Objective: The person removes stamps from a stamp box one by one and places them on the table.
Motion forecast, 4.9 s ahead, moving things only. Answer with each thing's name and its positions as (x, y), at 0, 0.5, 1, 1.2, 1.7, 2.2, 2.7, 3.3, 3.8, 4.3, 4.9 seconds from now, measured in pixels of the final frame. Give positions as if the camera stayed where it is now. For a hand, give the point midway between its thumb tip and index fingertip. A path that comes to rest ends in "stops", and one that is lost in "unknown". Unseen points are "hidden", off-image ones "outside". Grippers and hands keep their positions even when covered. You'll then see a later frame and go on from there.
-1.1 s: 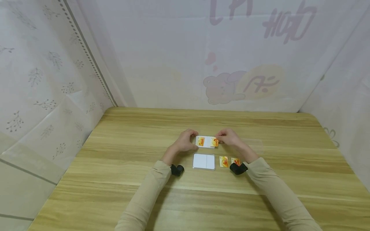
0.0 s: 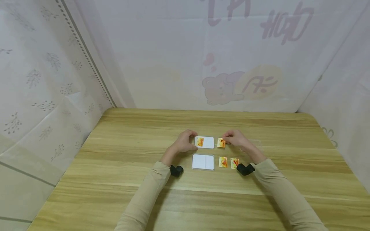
yellow and orange stamp: (221, 142) (226, 142) (229, 143) stops
right hand: (219, 139) (224, 138) (227, 139) (228, 139) (229, 139) (230, 139) (226, 137) (216, 137) (208, 137) (202, 137) (198, 139)

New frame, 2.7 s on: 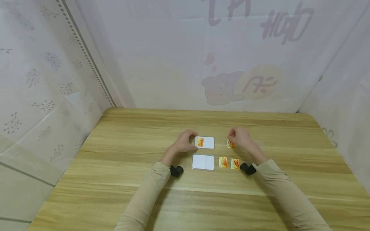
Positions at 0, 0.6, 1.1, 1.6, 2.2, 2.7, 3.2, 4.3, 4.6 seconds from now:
right hand: (226, 137) (216, 137) (208, 137) (202, 137) (198, 139) stops

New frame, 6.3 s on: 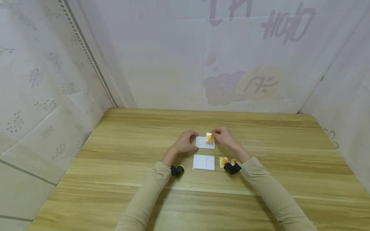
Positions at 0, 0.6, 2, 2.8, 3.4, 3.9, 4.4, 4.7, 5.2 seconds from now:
yellow and orange stamp: (210, 137) (215, 137) (221, 141) stops
left hand: (194, 143) (194, 143) (194, 143) (194, 143) (194, 141) (201, 136) (208, 136) (214, 136) (224, 137)
right hand: (207, 134) (213, 134) (219, 139) (219, 140) (220, 137) (227, 134) (234, 136) (238, 137) (245, 138)

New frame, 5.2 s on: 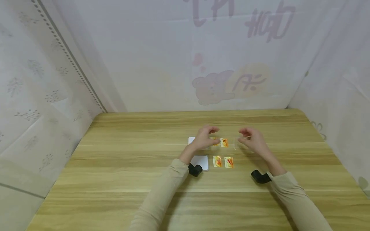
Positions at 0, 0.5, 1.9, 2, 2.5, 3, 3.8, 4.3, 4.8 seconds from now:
clear plastic box lid: (245, 145) (245, 145) (245, 145) (245, 145) (246, 144) (241, 142) (233, 140) (230, 139) (226, 138)
left hand: (215, 136) (227, 139) (235, 142) (235, 142) (235, 142) (232, 140) (225, 139) (221, 138) (217, 138)
right hand: (236, 136) (242, 138) (248, 144) (248, 145) (248, 145) (244, 143) (237, 141) (233, 140) (229, 140)

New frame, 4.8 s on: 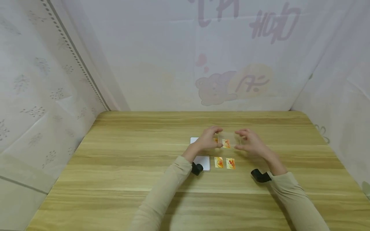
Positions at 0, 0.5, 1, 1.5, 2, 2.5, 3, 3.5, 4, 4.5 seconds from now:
clear plastic box lid: (228, 139) (223, 138) (218, 138) (213, 137) (208, 138) (203, 139) (200, 140) stops
left hand: (219, 138) (213, 137) (208, 137) (203, 137) (197, 138) (193, 139) (190, 140) stops
right hand: (231, 141) (226, 139) (220, 139) (215, 139) (210, 139) (205, 140) (202, 141) (201, 143) stops

